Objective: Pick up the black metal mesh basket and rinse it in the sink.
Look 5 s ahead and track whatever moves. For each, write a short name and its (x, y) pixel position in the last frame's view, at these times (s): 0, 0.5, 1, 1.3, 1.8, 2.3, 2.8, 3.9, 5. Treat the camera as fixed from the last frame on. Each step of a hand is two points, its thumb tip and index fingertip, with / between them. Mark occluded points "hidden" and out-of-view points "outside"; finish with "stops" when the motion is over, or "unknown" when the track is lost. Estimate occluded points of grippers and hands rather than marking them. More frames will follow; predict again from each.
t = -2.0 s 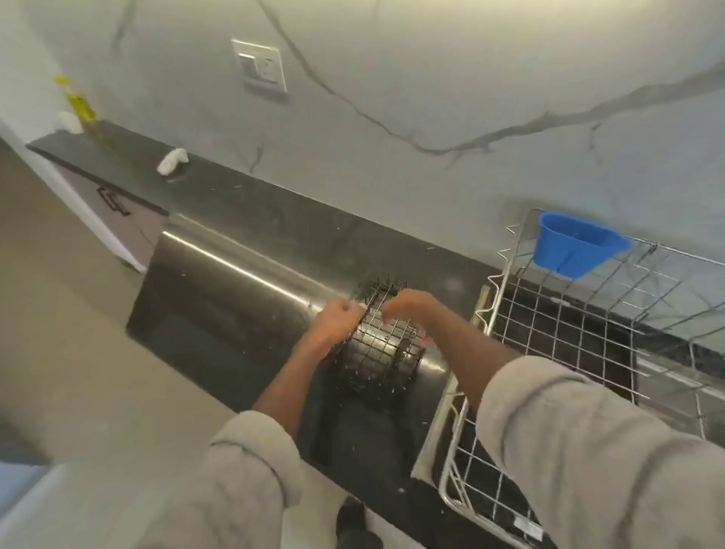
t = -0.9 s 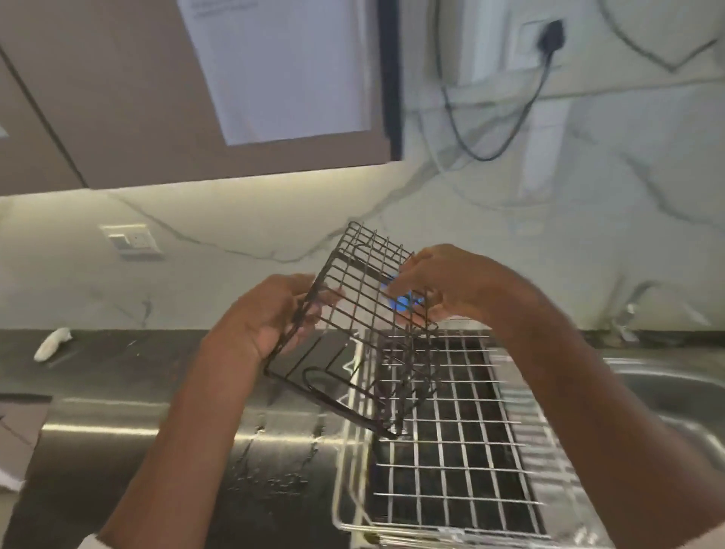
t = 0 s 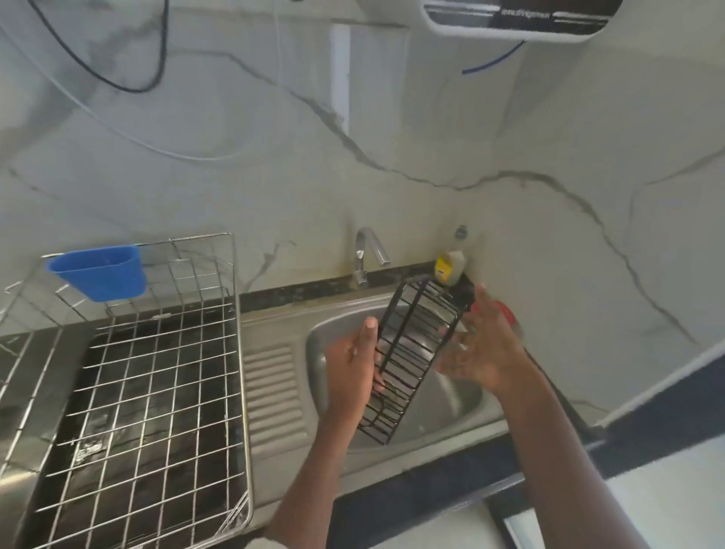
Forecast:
black wire mesh basket: (408, 357) (394, 339) (404, 325) (399, 326) (375, 325) (421, 313) (396, 311) (387, 326) (396, 322)
left hand: (370, 322)/(376, 357) (344, 313)/(360, 331) (371, 276)/(366, 282) (345, 296)/(349, 301) (335, 318)/(348, 330) (405, 288)/(396, 294) (359, 297)/(372, 301) (352, 312)/(371, 312) (395, 344)/(371, 315)
right hand: (468, 286)/(445, 313) (419, 291)/(432, 302) (408, 290)/(418, 298) (408, 299)/(416, 302) (380, 304)/(394, 310) (426, 300)/(433, 305) (421, 292)/(430, 284) (405, 306)/(399, 307) (408, 292)/(402, 295)

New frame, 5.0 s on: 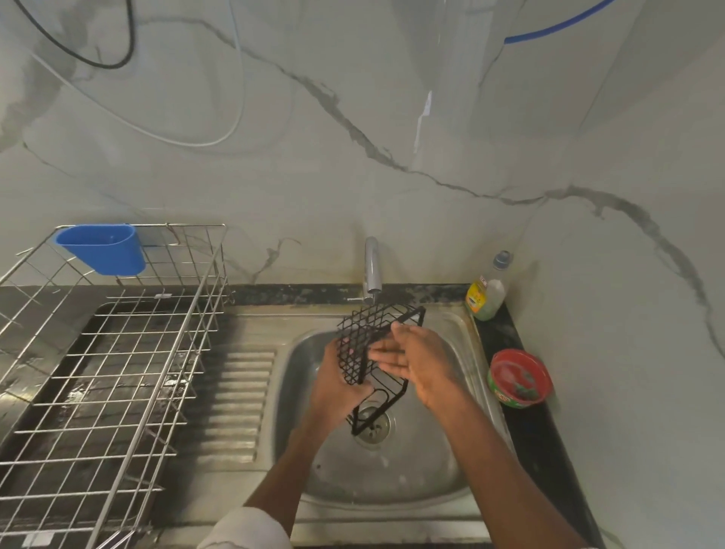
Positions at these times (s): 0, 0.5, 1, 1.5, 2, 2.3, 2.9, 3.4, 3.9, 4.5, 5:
black wire mesh basket: (374, 362) (343, 366) (404, 355) (390, 370) (402, 362) (365, 361) (335, 355) (333, 346) (386, 359) (410, 374) (353, 346)
left hand: (371, 387)/(352, 344) (322, 370)/(319, 340) (375, 336)/(375, 320) (370, 329)/(377, 321) (364, 324)/(379, 316) (327, 342)/(333, 328) (304, 379)/(302, 361) (321, 374)/(305, 361) (350, 349)/(357, 335) (378, 326)/(385, 317) (310, 345)/(318, 322)
right hand: (393, 332)/(386, 333) (363, 316)/(361, 326) (431, 346)/(429, 343) (404, 360)/(414, 328) (397, 345)/(418, 319) (377, 357)/(384, 317) (371, 332)/(365, 303) (365, 319)/(357, 306) (410, 370)/(415, 316) (400, 367)/(432, 341) (380, 351)/(374, 296)

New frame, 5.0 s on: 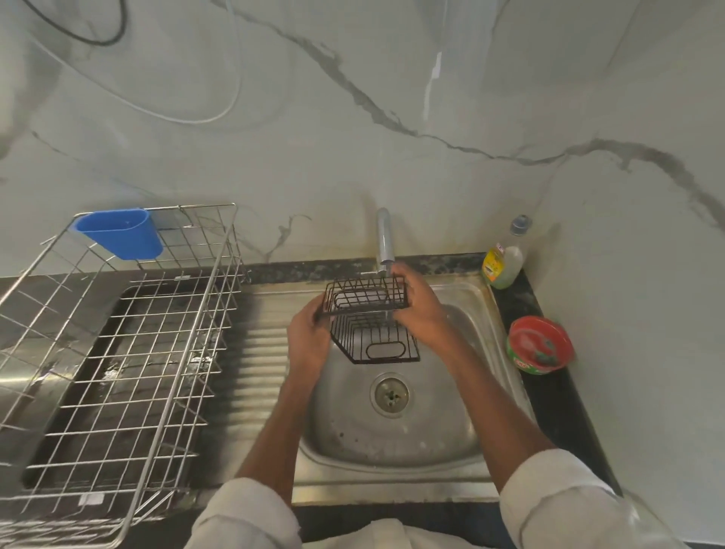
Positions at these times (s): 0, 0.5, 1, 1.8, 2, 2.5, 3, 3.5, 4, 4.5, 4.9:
black wire mesh basket: (369, 318) (387, 331) (414, 347) (362, 360) (362, 349) (402, 354) (415, 328) (447, 305) (432, 307) (377, 320) (358, 334)
left hand: (327, 319)/(333, 296) (352, 301)/(361, 286) (384, 314)/(392, 328) (319, 313)/(335, 328) (316, 302)/(330, 318) (371, 308)/(372, 324) (359, 322)/(378, 345) (376, 272)/(411, 297) (377, 293)/(384, 303) (321, 345)/(328, 341) (334, 390)/(325, 371)
right hand: (396, 322)/(388, 267) (406, 330)/(421, 297) (460, 285)/(469, 305) (380, 308)/(376, 334) (382, 295)/(375, 311) (432, 312)/(432, 327) (433, 310)/(469, 279) (452, 337)/(503, 298) (459, 343)/(491, 282) (421, 301)/(410, 293) (356, 291)/(355, 276)

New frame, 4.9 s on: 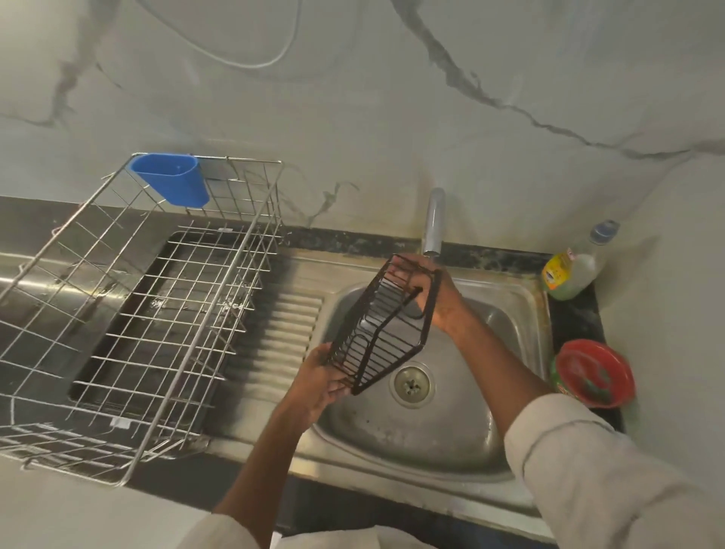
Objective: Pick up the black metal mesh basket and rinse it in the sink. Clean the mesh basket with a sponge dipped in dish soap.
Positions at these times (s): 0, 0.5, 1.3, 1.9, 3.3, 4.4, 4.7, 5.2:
black wire mesh basket: (385, 323) (423, 328) (415, 315) (424, 356) (442, 340) (485, 367) (501, 371) (503, 381)
left hand: (351, 374)/(346, 352) (383, 382)/(391, 364) (366, 345)/(357, 318) (367, 312)/(372, 317) (360, 290)/(383, 316) (470, 319)/(481, 339) (496, 318)/(510, 336) (532, 340)/(534, 348)
right hand: (391, 277)/(393, 260) (449, 291)/(449, 272) (434, 310)/(464, 291) (428, 368)/(454, 306) (514, 346)/(512, 329) (575, 359)/(588, 353) (567, 361)/(580, 361) (567, 354)/(580, 350)

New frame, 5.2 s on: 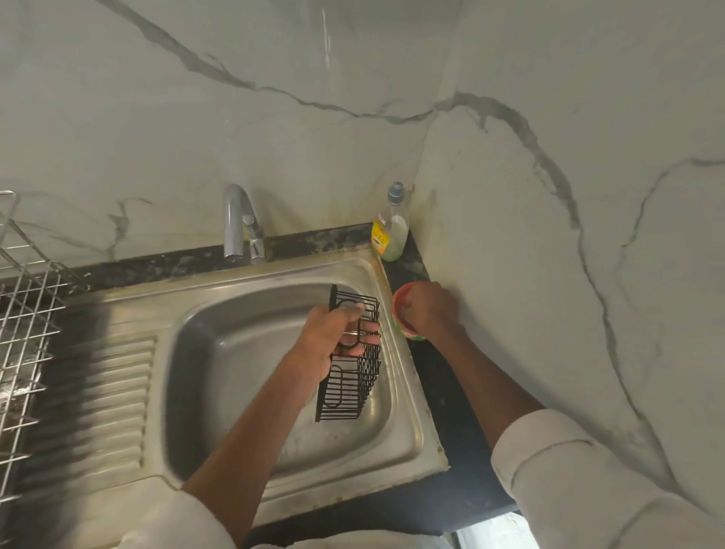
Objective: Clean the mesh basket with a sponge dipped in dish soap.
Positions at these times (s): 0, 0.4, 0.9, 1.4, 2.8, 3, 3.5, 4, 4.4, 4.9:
black wire mesh basket: (349, 355) (346, 345) (344, 339) (334, 348) (254, 400) (255, 397) (243, 371) (253, 364) (253, 364) (257, 383)
small green scrub sponge: hidden hidden hidden (373, 313) (240, 340) (241, 339) (238, 350) (250, 315) (239, 316) (239, 326)
left hand: (362, 308)/(368, 314) (392, 314)/(378, 324) (392, 317)/(368, 314) (299, 310)/(328, 324) (182, 332)/(253, 329) (179, 330)/(254, 321) (170, 330)/(238, 309) (166, 329)/(241, 304) (172, 328)/(252, 308) (192, 328)/(276, 328)
right hand: (404, 307)/(415, 299) (393, 309)/(395, 307) (386, 316)/(402, 313) (368, 321)/(366, 306) (242, 351)/(229, 344) (248, 343)/(228, 339) (245, 357)/(219, 357) (259, 313)/(238, 304) (253, 312)/(233, 300) (253, 331)/(235, 317)

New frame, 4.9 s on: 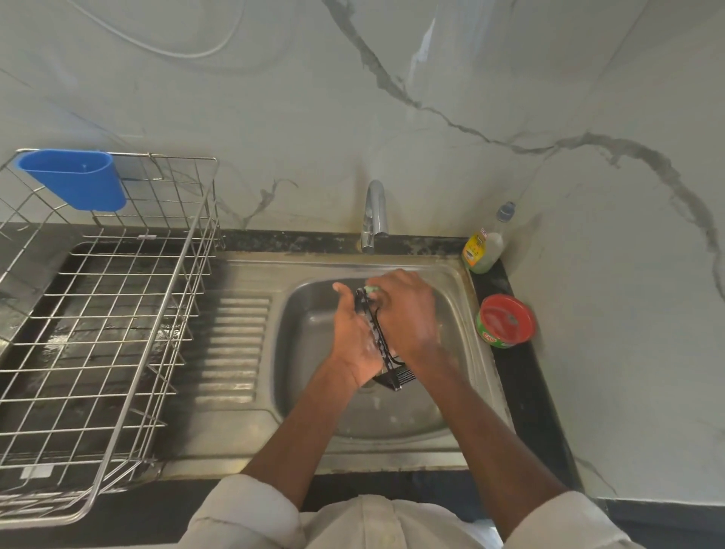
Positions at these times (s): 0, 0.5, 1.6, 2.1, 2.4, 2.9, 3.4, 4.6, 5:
black wire mesh basket: (383, 342) (384, 349) (374, 322) (360, 322) (359, 327) (358, 332) (348, 331) (357, 334) (347, 330)
small green scrub sponge: (370, 293) (386, 293) (373, 306) (391, 331) (361, 323) (392, 326) (371, 349) (380, 320) (362, 351)
left hand: (342, 285)/(403, 301) (342, 284)/(405, 299) (353, 280)/(394, 290) (313, 279)/(366, 280) (325, 286)/(381, 294) (308, 291)/(345, 288) (296, 310)/(330, 298) (309, 292)/(340, 292) (299, 298)/(333, 295)
right hand: (387, 298)/(375, 284) (393, 299)/(383, 299) (375, 316)/(364, 304) (387, 344)/(375, 335) (371, 328)/(359, 324) (393, 335)/(385, 330) (382, 357)/(373, 349) (389, 331)/(377, 324) (373, 352)/(370, 348)

